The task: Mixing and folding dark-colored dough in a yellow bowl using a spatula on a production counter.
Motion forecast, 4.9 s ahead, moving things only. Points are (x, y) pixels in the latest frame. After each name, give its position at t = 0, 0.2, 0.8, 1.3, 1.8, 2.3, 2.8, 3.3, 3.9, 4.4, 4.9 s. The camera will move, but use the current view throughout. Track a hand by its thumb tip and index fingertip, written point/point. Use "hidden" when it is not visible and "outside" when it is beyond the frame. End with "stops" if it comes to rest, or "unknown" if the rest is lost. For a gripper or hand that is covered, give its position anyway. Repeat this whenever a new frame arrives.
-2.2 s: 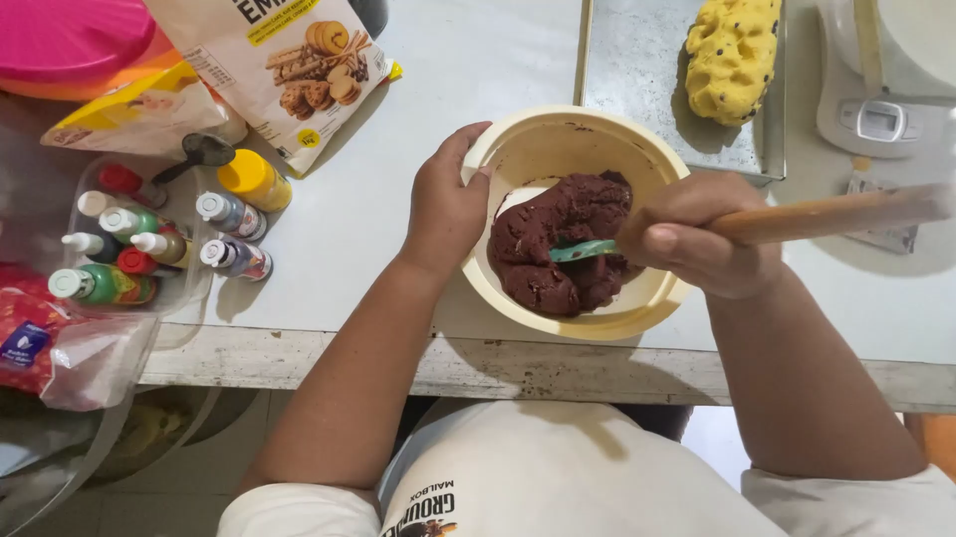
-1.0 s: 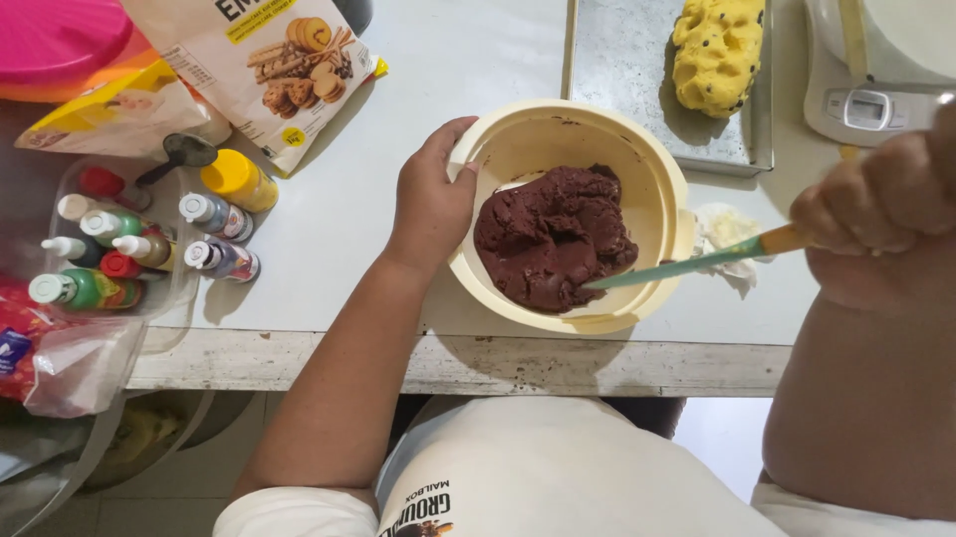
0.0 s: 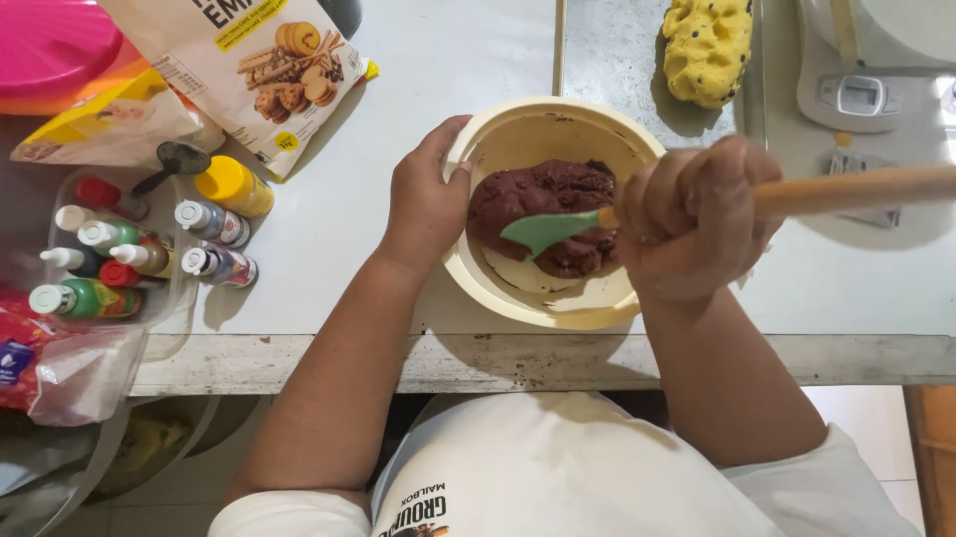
teal spatula with wooden handle: (605, 218) (634, 166) (672, 148) (657, 180) (682, 194) (691, 182) (630, 191) (649, 176) (607, 226) (666, 221) (575, 180)
dark reddish-brown dough: (550, 213) (552, 213) (553, 204) (558, 201) (563, 199) (560, 193) (555, 188) (552, 201) (553, 212) (550, 213) (548, 204)
right hand: (727, 159)/(705, 210) (795, 60)/(746, 111) (834, 42)/(783, 114) (773, 172)/(758, 159) (866, 254)/(771, 190) (805, 204)/(818, 243) (748, 167)/(705, 212) (795, 71)/(763, 140) (699, 175)/(668, 238) (845, 207)/(806, 270) (623, 135)/(647, 192)

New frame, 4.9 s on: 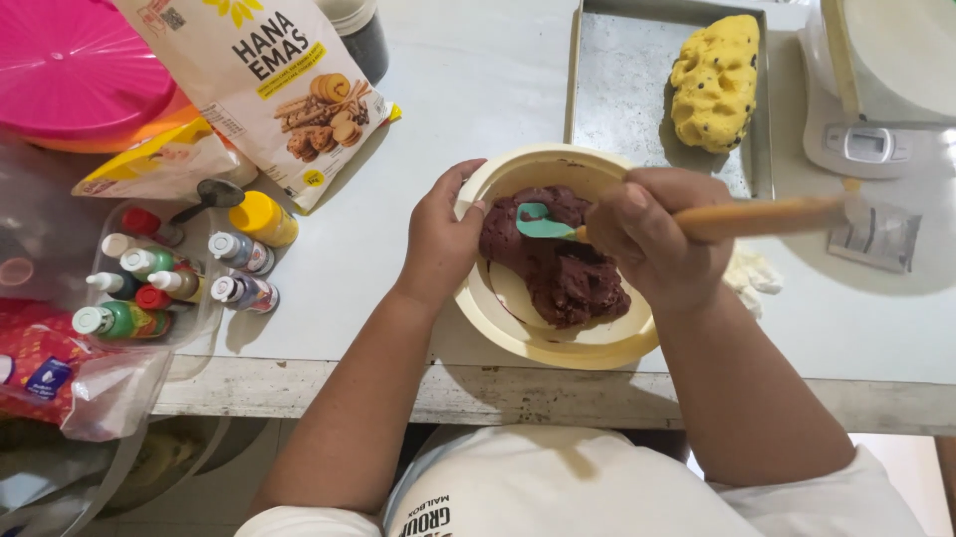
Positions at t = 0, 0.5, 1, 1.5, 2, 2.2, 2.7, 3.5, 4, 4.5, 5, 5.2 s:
teal spatula with wooden handle: (581, 234) (599, 186) (737, 276) (657, 199) (725, 278) (669, 258) (627, 184) (661, 263) (590, 250) (540, 254) (613, 188) (547, 246)
dark reddish-brown dough: (556, 255) (558, 259) (554, 259) (557, 250) (558, 244) (560, 243) (562, 243) (558, 252) (554, 257) (541, 269) (549, 252) (545, 270)
right hand: (625, 197)/(649, 246) (653, 62)/(671, 108) (949, 241)/(948, 290) (813, 133)/(777, 179) (799, 307)/(913, 258) (829, 185)/(796, 242) (754, 96)/(729, 135) (753, 244)/(796, 266) (618, 171)/(646, 224) (555, 153)/(584, 209) (715, 107)/(717, 174) (545, 203)/(567, 255)

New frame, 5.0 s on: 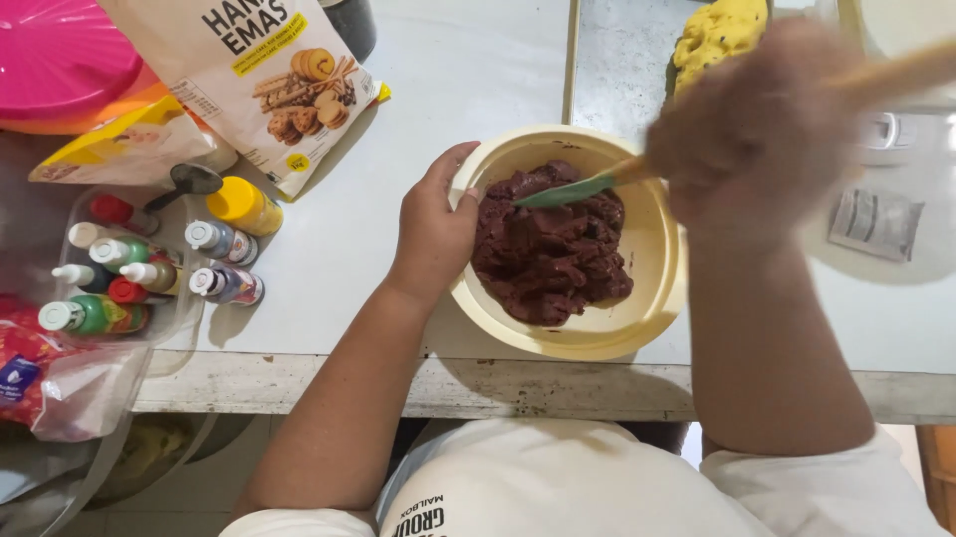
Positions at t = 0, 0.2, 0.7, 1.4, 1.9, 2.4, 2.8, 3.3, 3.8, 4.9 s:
pale yellow mixing bowl: (568, 242) (569, 244) (561, 227) (572, 241) (581, 243) (588, 266) (585, 255) (579, 247) (584, 252) (586, 257)
teal spatula with wooden handle: (620, 175) (547, 237) (692, 267) (585, 190) (626, 314) (757, 261) (675, 173) (600, 240) (671, 341) (730, 203)
dark reddish-brown dough: (550, 243) (545, 262) (545, 240) (551, 252) (556, 250) (567, 275) (562, 263) (567, 266) (571, 274) (566, 268)
left hand: (469, 189)/(474, 142) (471, 192)/(474, 143) (454, 211)/(429, 159) (486, 174)/(506, 145) (486, 185)/(498, 148) (501, 225)/(467, 179) (486, 219)/(482, 175) (478, 220)/(474, 177) (486, 219)/(485, 178) (492, 217)/(492, 179)
right hand: (734, 86)/(733, 160) (546, 191)/(568, 246) (889, 263)/(854, 318) (683, 126)/(674, 182) (741, 402)/(721, 393) (939, 321)/(862, 335) (867, 88)/(798, 145) (698, 239)/(714, 281) (809, 442)/(790, 420) (929, 173)/(891, 225)

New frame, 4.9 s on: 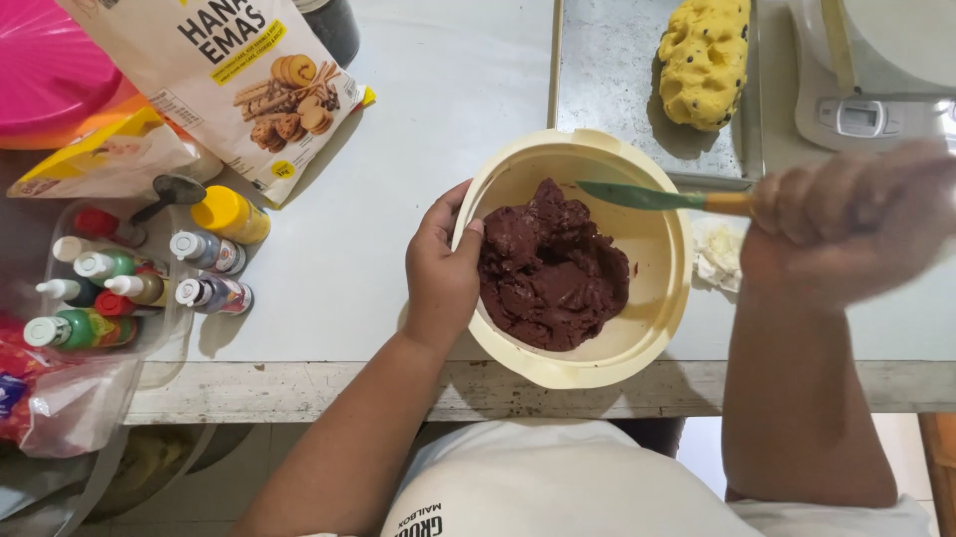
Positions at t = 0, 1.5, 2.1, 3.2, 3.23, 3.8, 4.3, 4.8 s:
pale yellow mixing bowl: (572, 258) (575, 257) (572, 259) (571, 258) (571, 258) (573, 280) (571, 278) (579, 292)
teal spatula with wooden handle: (711, 201) (605, 313) (600, 309) (623, 282) (623, 282) (632, 296) (630, 300) (627, 313)
dark reddish-brown dough: (551, 270) (548, 276) (546, 276) (546, 276) (546, 276) (548, 293) (549, 293) (552, 303)
left hand: (476, 221)/(475, 183) (475, 225)/(472, 186) (473, 227)/(470, 189) (470, 234)/(465, 193) (470, 239)/(463, 197) (486, 234)/(450, 191) (542, 161)/(533, 140) (536, 210)/(503, 159)
right hand: (906, 166)/(871, 219) (632, 403)/(649, 395) (633, 375)/(645, 382) (701, 331)/(688, 351) (702, 332)/(687, 352) (718, 343)/(714, 356) (689, 349)/(699, 368) (679, 361)/(696, 379)

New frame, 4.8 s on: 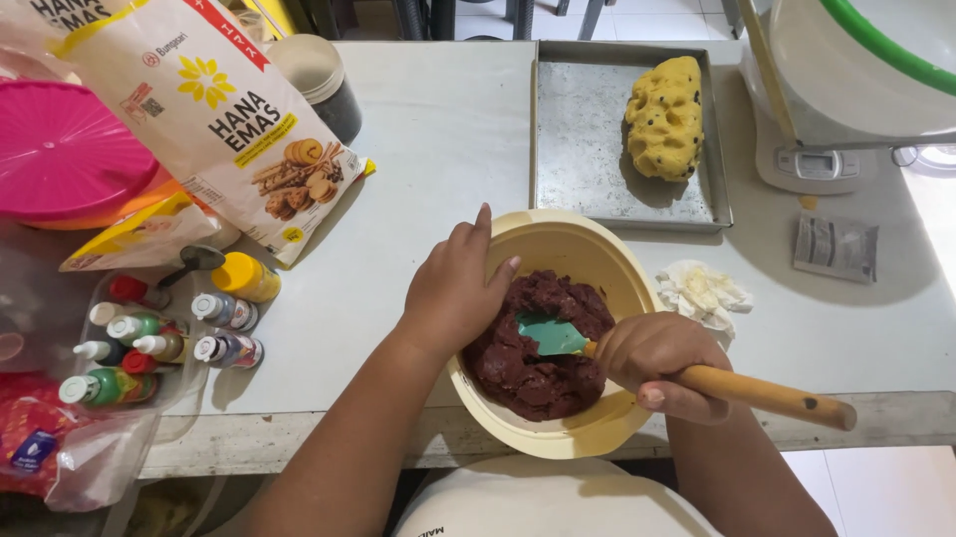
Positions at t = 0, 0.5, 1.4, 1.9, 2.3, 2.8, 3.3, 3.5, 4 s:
pale yellow mixing bowl: (556, 333) (557, 344) (551, 314) (547, 303) (547, 304) (555, 306) (565, 310) stops
teal spatula with wooden handle: (590, 349) (584, 357) (574, 346) (562, 348) (559, 355) (582, 348) (674, 342) (698, 323) (654, 308)
dark reddish-brown dough: (539, 345) (541, 355) (541, 325) (540, 312) (540, 313) (553, 313) (558, 320) stops
left hand: (511, 260)/(482, 216) (508, 280)/(463, 228) (469, 242)/(461, 188) (453, 253)/(457, 210) (453, 253)/(455, 211) (455, 289)/(441, 241) (471, 257)/(451, 219) (484, 237)/(482, 204) (477, 242)/(496, 220)
right hand: (635, 391)/(657, 409) (626, 413)/(652, 413) (604, 406)/(642, 401) (572, 427)/(619, 417) (563, 441)/(611, 427) (628, 368)/(646, 401) (852, 389)/(817, 418) (909, 398)/(853, 387) (727, 371)/(693, 341)

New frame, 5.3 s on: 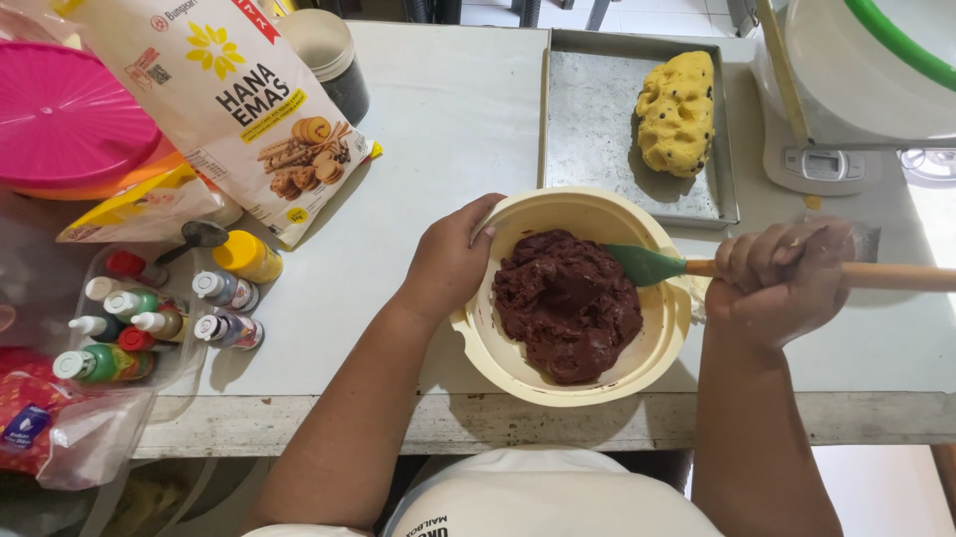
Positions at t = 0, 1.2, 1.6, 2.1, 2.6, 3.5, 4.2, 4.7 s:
teal spatula with wooden handle: (692, 267) (664, 256) (674, 242) (584, 228) (622, 367) (605, 308) (736, 311) (687, 233)
left hand: (489, 228)/(508, 201) (489, 226)/(501, 203) (488, 228)/(497, 201) (487, 226)/(498, 200) (483, 224)/(495, 198) (472, 233)/(481, 214) (483, 254)/(449, 208) (488, 236)/(491, 206)
right hand: (841, 229)/(787, 261) (768, 212)/(737, 245) (837, 183)/(770, 233) (700, 132)/(653, 201) (791, 446)/(732, 439) (713, 295)/(692, 329) (895, 331)/(873, 367) (856, 161)/(792, 210)

